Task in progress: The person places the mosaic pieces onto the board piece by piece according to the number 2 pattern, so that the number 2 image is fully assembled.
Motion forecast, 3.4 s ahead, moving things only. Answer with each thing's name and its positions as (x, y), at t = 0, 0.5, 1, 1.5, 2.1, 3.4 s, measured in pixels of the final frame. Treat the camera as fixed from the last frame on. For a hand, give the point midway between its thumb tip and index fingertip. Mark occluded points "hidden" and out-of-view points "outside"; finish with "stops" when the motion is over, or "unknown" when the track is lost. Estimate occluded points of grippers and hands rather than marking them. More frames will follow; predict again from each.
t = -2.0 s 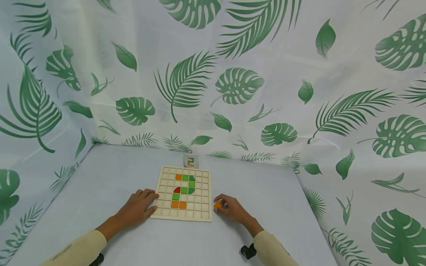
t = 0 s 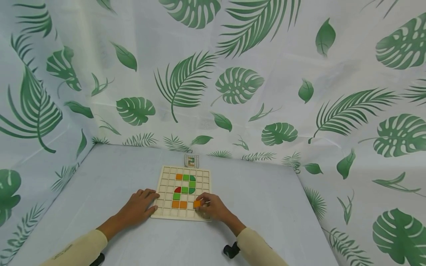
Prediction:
right hand: (203, 204) (200, 206) (197, 206) (198, 205) (198, 205) (216, 192)

